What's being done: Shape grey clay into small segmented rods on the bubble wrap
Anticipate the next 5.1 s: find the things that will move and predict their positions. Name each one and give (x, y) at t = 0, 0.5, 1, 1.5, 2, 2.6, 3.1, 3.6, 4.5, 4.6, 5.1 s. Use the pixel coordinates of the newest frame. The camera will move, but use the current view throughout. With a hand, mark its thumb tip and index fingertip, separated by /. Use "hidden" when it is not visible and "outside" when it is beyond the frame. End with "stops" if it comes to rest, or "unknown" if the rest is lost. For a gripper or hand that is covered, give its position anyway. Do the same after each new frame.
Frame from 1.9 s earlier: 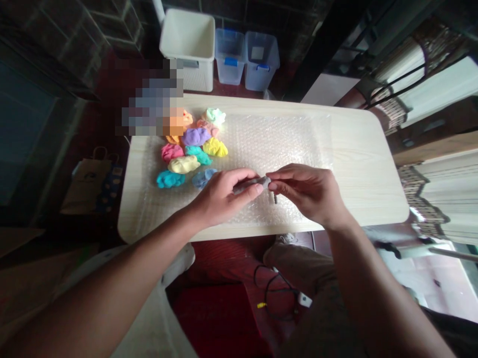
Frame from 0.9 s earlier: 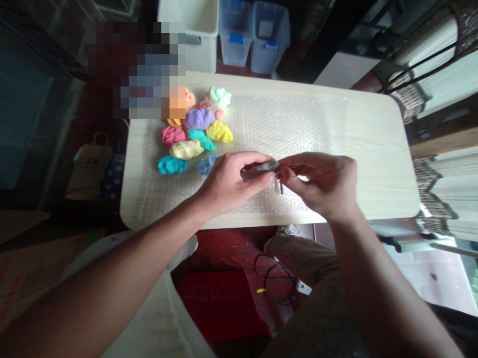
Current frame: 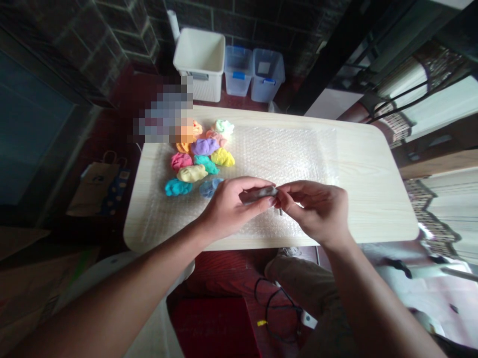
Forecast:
grey clay lump: (259, 193) (257, 193) (259, 195) (256, 193) (255, 194) (255, 199) (256, 208) (249, 199) (236, 183) stops
left hand: (277, 202)/(278, 192) (272, 200)/(275, 188) (270, 201)/(276, 193) (270, 197)/(275, 186) (265, 196)/(270, 191) (262, 201)/(267, 199) (261, 207)/(261, 208) (258, 199)/(260, 200) (271, 211)/(274, 214) (268, 206)/(271, 209) (265, 201)/(268, 204)
right hand: (275, 200)/(276, 194) (275, 198)/(274, 195) (274, 196)/(278, 200) (276, 199)/(273, 191) (274, 195)/(267, 198) (268, 194)/(270, 207) (279, 189)/(281, 201) (300, 180)/(302, 177) (300, 174)/(297, 194) (301, 174)/(298, 197) (290, 184)/(290, 192)

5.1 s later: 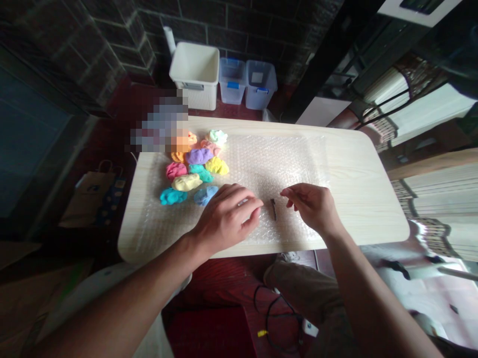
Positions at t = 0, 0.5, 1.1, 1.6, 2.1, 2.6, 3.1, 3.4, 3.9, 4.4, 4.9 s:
small segmented grey clay rod: (274, 210) (274, 210) (274, 210) (274, 210) (274, 210) (274, 210) (274, 210) (275, 215) (270, 215) (258, 205) (246, 189)
left hand: (257, 207)/(260, 210) (256, 206)/(259, 210) (257, 207)/(258, 211) (256, 207)/(258, 212) (257, 207)/(258, 212) (257, 207)/(260, 213) (257, 209)/(261, 212) (257, 209)/(261, 212) (274, 212)/(271, 205) (262, 198)/(261, 191) (250, 184)/(249, 177)
right hand: (282, 190)/(283, 197) (285, 189)/(279, 191) (278, 200)/(285, 198) (284, 189)/(280, 188) (281, 190)/(284, 197) (276, 197)/(273, 191) (274, 201)/(272, 206) (273, 202)/(272, 206) (269, 200)/(268, 205) (282, 187)/(276, 192) (288, 197)/(281, 192)

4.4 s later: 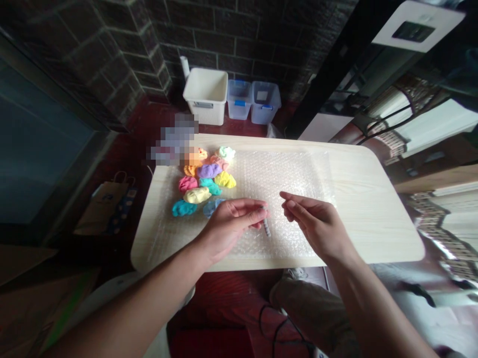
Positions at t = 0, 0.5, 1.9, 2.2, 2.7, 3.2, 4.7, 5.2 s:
small segmented grey clay rod: (266, 224) (257, 210) (248, 214) (249, 213) (250, 215) stops
left hand: (268, 213)/(267, 205) (257, 200)/(255, 192) (259, 202)/(257, 195) (258, 201)/(257, 195) (258, 202)/(257, 196) (258, 202)/(257, 196) (261, 204)/(260, 198) (261, 205)/(261, 198)
right hand: (287, 202)/(281, 207) (293, 213)/(286, 208) (281, 231)/(287, 226) (292, 212)/(281, 223) (286, 229)/(286, 219) (297, 217)/(294, 225) (278, 219)/(283, 222) (281, 222)/(280, 214)

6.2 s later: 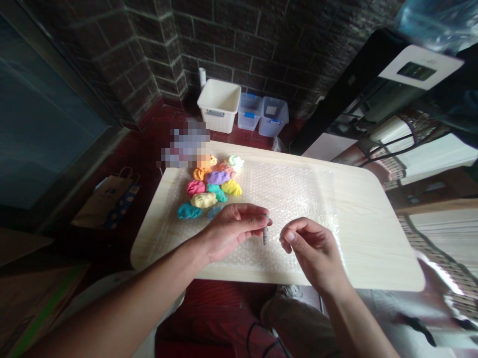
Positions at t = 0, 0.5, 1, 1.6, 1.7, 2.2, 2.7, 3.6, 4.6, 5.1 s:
small segmented grey clay rod: (265, 233) (270, 236) (270, 234) (270, 232) (271, 233) (271, 234) (271, 234) (267, 239) (271, 228) (278, 223)
left hand: (271, 222)/(268, 214) (274, 226)/(270, 219) (274, 226)/(268, 218) (275, 227)/(271, 218) (275, 227)/(271, 218) (275, 228)/(271, 218) (276, 230)/(272, 220) (277, 231)/(278, 224) (270, 222)/(269, 214) (265, 221)/(266, 213)
right hand: (284, 232)/(285, 234) (274, 234)/(274, 231) (275, 232)/(273, 233) (276, 230)/(275, 234) (276, 230)/(275, 234) (274, 231)/(274, 235) (275, 231)/(274, 236) (278, 238)/(275, 222) (275, 234)/(274, 230) (276, 228)/(276, 224)

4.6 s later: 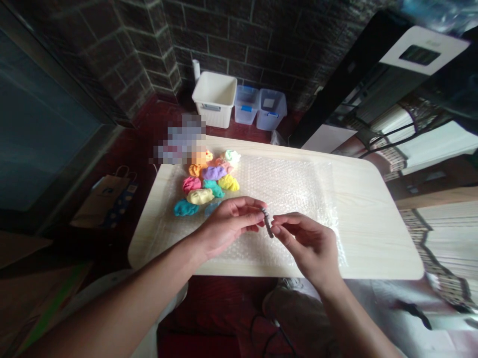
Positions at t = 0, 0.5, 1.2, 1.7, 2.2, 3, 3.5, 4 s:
grey clay lump: hidden hidden (262, 219) (261, 226) (257, 231) (256, 232) (257, 229) (259, 235)
small segmented grey clay rod: (268, 223) (276, 217) hidden hidden hidden hidden hidden hidden
left hand: (268, 216)/(267, 208) (262, 215)/(264, 207) (260, 224)/(265, 218) (263, 230)/(265, 231) (267, 235)/(259, 240) (273, 238)/(262, 245) (267, 240)/(270, 229) (267, 241)/(269, 235)
right hand: (273, 229)/(272, 224) (274, 222)/(274, 218) (272, 231)/(269, 230) (275, 231)/(267, 226) (273, 235)/(270, 234) (278, 241)/(272, 238) (274, 233)/(270, 231) (272, 235)/(272, 239)

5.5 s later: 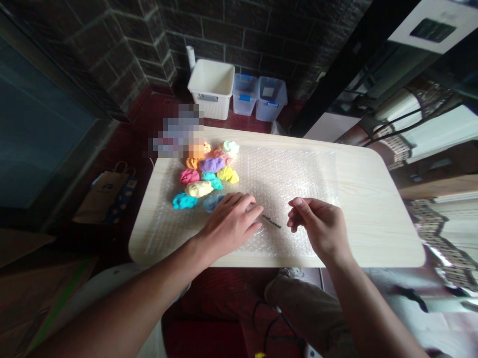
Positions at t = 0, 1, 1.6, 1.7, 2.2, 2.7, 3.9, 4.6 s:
small segmented grey clay rod: (272, 221) (272, 221) (276, 230) (275, 229) (271, 217) (263, 209) (266, 213) (267, 214)
left hand: (258, 222)/(262, 214) (266, 216)/(265, 217) (269, 228)/(273, 228) (269, 227)/(273, 226) (271, 215)/(268, 211) (268, 204)/(268, 195) (270, 207)/(262, 201) (270, 207)/(263, 200)
right hand: (293, 199)/(290, 207) (284, 204)/(287, 209) (287, 204)/(286, 200) (288, 203)/(286, 200) (288, 216)/(288, 209) (299, 215)/(293, 213) (300, 217)/(297, 215) (306, 208)/(299, 223)

